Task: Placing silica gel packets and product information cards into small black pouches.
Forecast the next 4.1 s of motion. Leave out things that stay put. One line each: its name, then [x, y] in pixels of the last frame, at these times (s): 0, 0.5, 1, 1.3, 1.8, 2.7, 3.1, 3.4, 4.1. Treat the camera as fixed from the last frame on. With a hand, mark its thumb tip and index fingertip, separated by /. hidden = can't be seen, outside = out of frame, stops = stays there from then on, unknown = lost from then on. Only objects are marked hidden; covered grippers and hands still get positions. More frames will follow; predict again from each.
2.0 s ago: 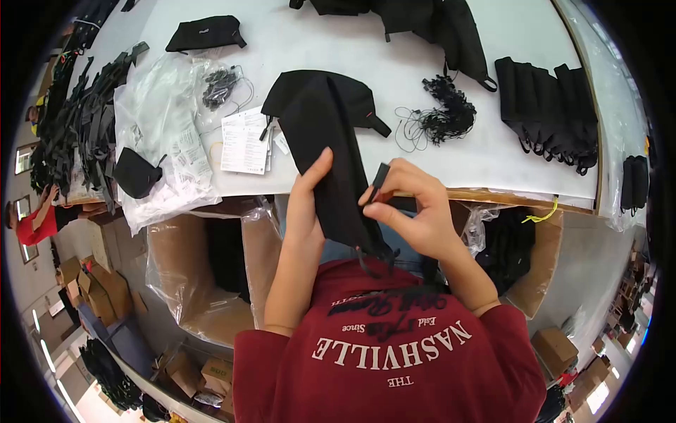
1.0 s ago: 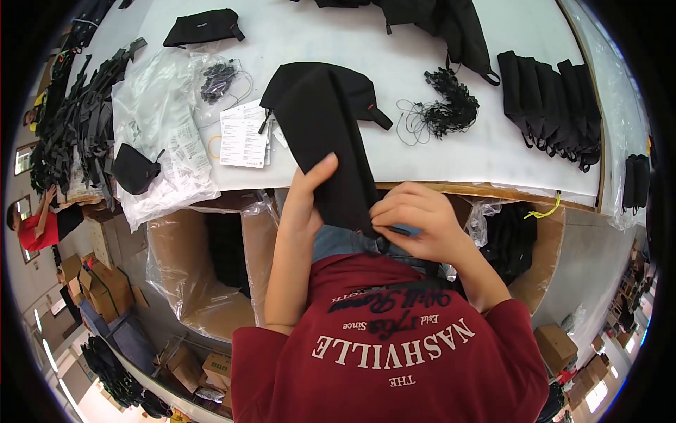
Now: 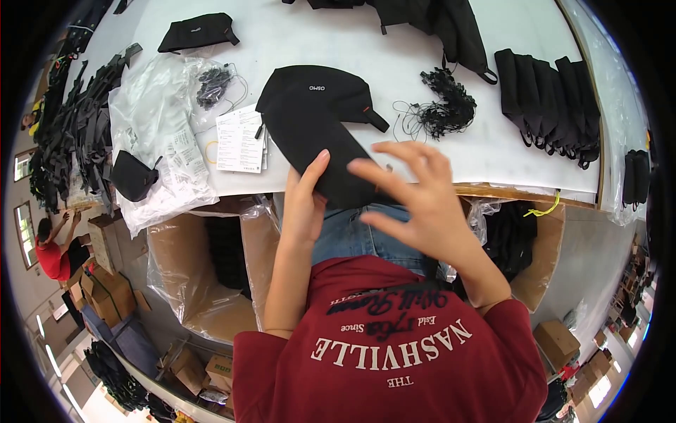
black zippered pouch: [322, 157] [363, 182] [388, 185] [557, 67] [554, 78] stops
black tag string: hidden hidden hidden hidden hidden [520, 92] [551, 91] [473, 104] [374, 163]
black and white hang tags: hidden hidden hidden hidden [232, 143] [225, 147] [228, 151] [283, 162] [348, 177]
left hand: [325, 153]/[327, 139] [317, 184]/[280, 131] [352, 211]/[341, 168] [276, 144]/[272, 119] [240, 148]/[218, 140] [232, 144]/[207, 138] [213, 150]/[204, 158] [264, 159]/[258, 142] [381, 180]/[371, 147]
right hand: [379, 202]/[370, 166] [411, 210]/[406, 166] [432, 188]/[428, 165] [563, 113]/[579, 100] [465, 130]/[469, 118] [519, 78]/[521, 99] [566, 65]/[554, 91] [479, 93]/[474, 116] [384, 164]/[377, 159]

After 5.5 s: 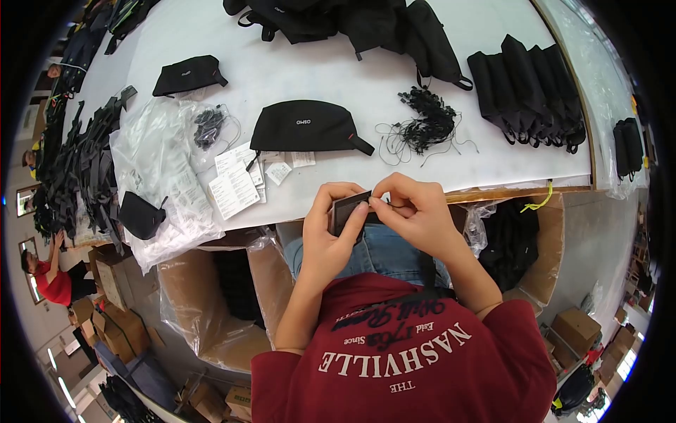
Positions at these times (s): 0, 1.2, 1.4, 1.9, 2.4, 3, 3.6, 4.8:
black zippered pouch: [303, 126] [300, 127] [305, 130] [311, 149] stops
black tag string: [378, 201] [394, 184] [396, 175] [362, 195] [352, 195] [356, 204] [361, 200] hidden
black and white hang tags: [350, 211] [395, 214] [387, 194] [362, 213] [368, 179] [363, 186] [366, 186] hidden
left hand: [364, 205]/[355, 196] [356, 155]/[362, 144] [357, 165]/[361, 154] [342, 199]/[338, 196] [339, 200]/[340, 197] [360, 205]/[357, 204] [361, 204]/[358, 201] [372, 234]/[367, 226]
right hand: [374, 205]/[379, 200] [397, 196]/[397, 201] [396, 184]/[397, 187] [359, 199]/[360, 195] [388, 178]/[387, 171] [373, 200]/[376, 180] [372, 196]/[381, 180] [319, 182]/[310, 159]

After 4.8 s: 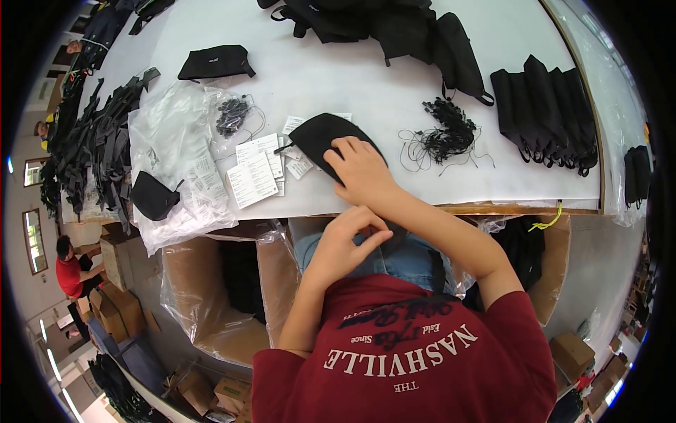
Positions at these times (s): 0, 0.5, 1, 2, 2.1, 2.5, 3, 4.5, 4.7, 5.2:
black zippered pouch: [333, 145] [339, 167] [349, 184] [356, 175] [356, 176] [355, 187] [356, 187] [348, 182] [347, 186] [351, 182]
black product information booklet: hidden hidden hidden [460, 194] [473, 196] [464, 117] [432, 113] hidden hidden hidden
white silica gel packet: hidden hidden [325, 158] [325, 158] [325, 158] [325, 158] [325, 158] [341, 159] hidden hidden
left hand: [385, 236]/[381, 228] [337, 188]/[344, 174] [344, 213]/[349, 201] [361, 206]/[367, 193] [360, 204]/[363, 193] [361, 213]/[363, 202] [360, 214]/[365, 199] [332, 174]/[328, 166] [341, 186]/[338, 176] [344, 191]/[341, 180]
right hand: [336, 181]/[330, 157] [373, 175]/[366, 164] [367, 166]/[361, 158] [454, 202]/[471, 168] [476, 196]/[482, 169] [476, 116]/[465, 116] [449, 100]/[435, 118] [367, 196]/[388, 189] stops

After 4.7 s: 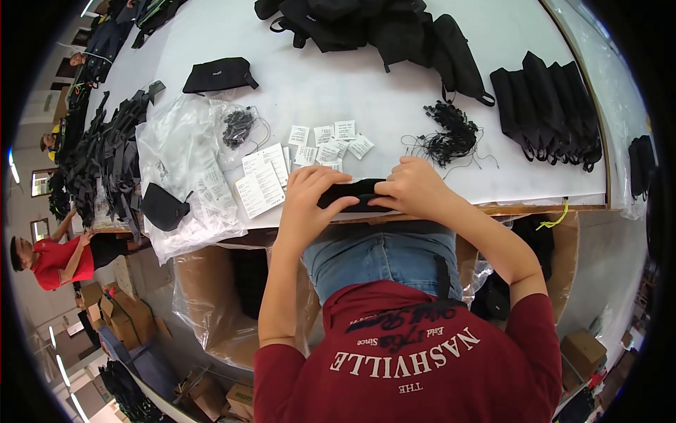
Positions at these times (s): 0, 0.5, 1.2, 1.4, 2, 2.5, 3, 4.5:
black zippered pouch: [354, 194] [357, 189] [330, 184] [367, 198] [351, 189] [333, 179] [352, 193] [545, 88]
left hand: [348, 193]/[345, 184] [351, 198]/[348, 187] [335, 196]/[332, 177] [367, 213]/[366, 187] [347, 195]/[357, 182] [327, 188]/[342, 178] [320, 195]/[332, 176] [268, 181]/[228, 177]
right hand: [374, 203]/[394, 196] [374, 204]/[394, 197] [396, 179]/[388, 193] [393, 166]/[378, 164] [385, 217]/[385, 210] [380, 255]/[380, 247] [400, 225]/[372, 196] [488, 160]/[493, 157]

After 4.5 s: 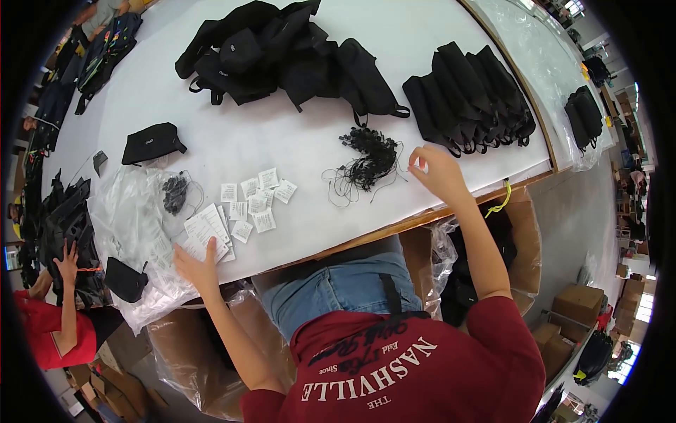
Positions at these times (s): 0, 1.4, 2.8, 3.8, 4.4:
black tag string: [402, 164] hidden [317, 227] [318, 231] [341, 175]
black and white hang tags: [201, 246] [197, 257] [293, 261] [306, 261] [347, 175]
left hand: [211, 239]/[176, 243] [198, 238]/[185, 242] [308, 247]/[303, 241] [308, 230]/[308, 229] [342, 158]/[338, 161]
right hand: [413, 170]/[418, 165] [448, 77]/[446, 51] [319, 230]/[314, 217] [324, 229]/[324, 228] [359, 186]/[351, 189]

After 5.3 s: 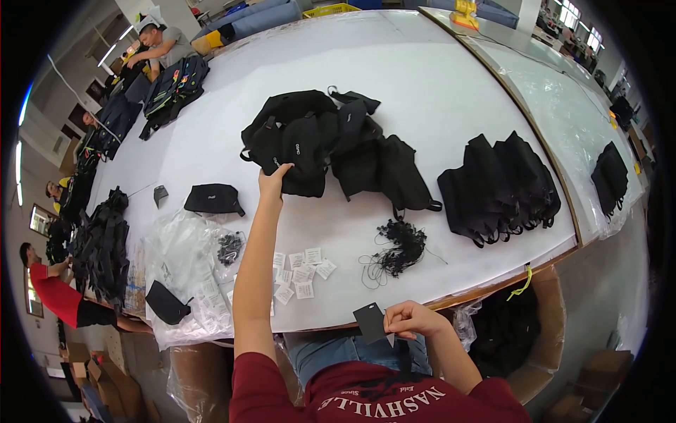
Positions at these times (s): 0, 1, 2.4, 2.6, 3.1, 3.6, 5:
black tag string: [386, 315] [359, 291] [330, 313] [334, 310] [338, 308] [339, 308] hidden
black and white hang tags: [371, 323] [354, 293] [333, 295] [334, 299] [334, 302] [336, 307] [334, 321]
black zippered pouch: [303, 159] [310, 279] [303, 282] [303, 282] [303, 282] [303, 282] [297, 285]
bunch of black pouches: [280, 127] [305, 240] stops
left hand: [288, 162]/[279, 161] [333, 299]/[338, 285] [325, 316]/[325, 312] [328, 311]/[326, 307] [334, 312]/[332, 308] [334, 312]/[332, 307] [297, 304]/[292, 289]
right hand: [389, 330]/[386, 331] [361, 299]/[363, 297] [349, 303]/[349, 297] [350, 299]/[353, 300] [339, 305]/[347, 309] [339, 305]/[348, 309] [327, 298]/[326, 292]

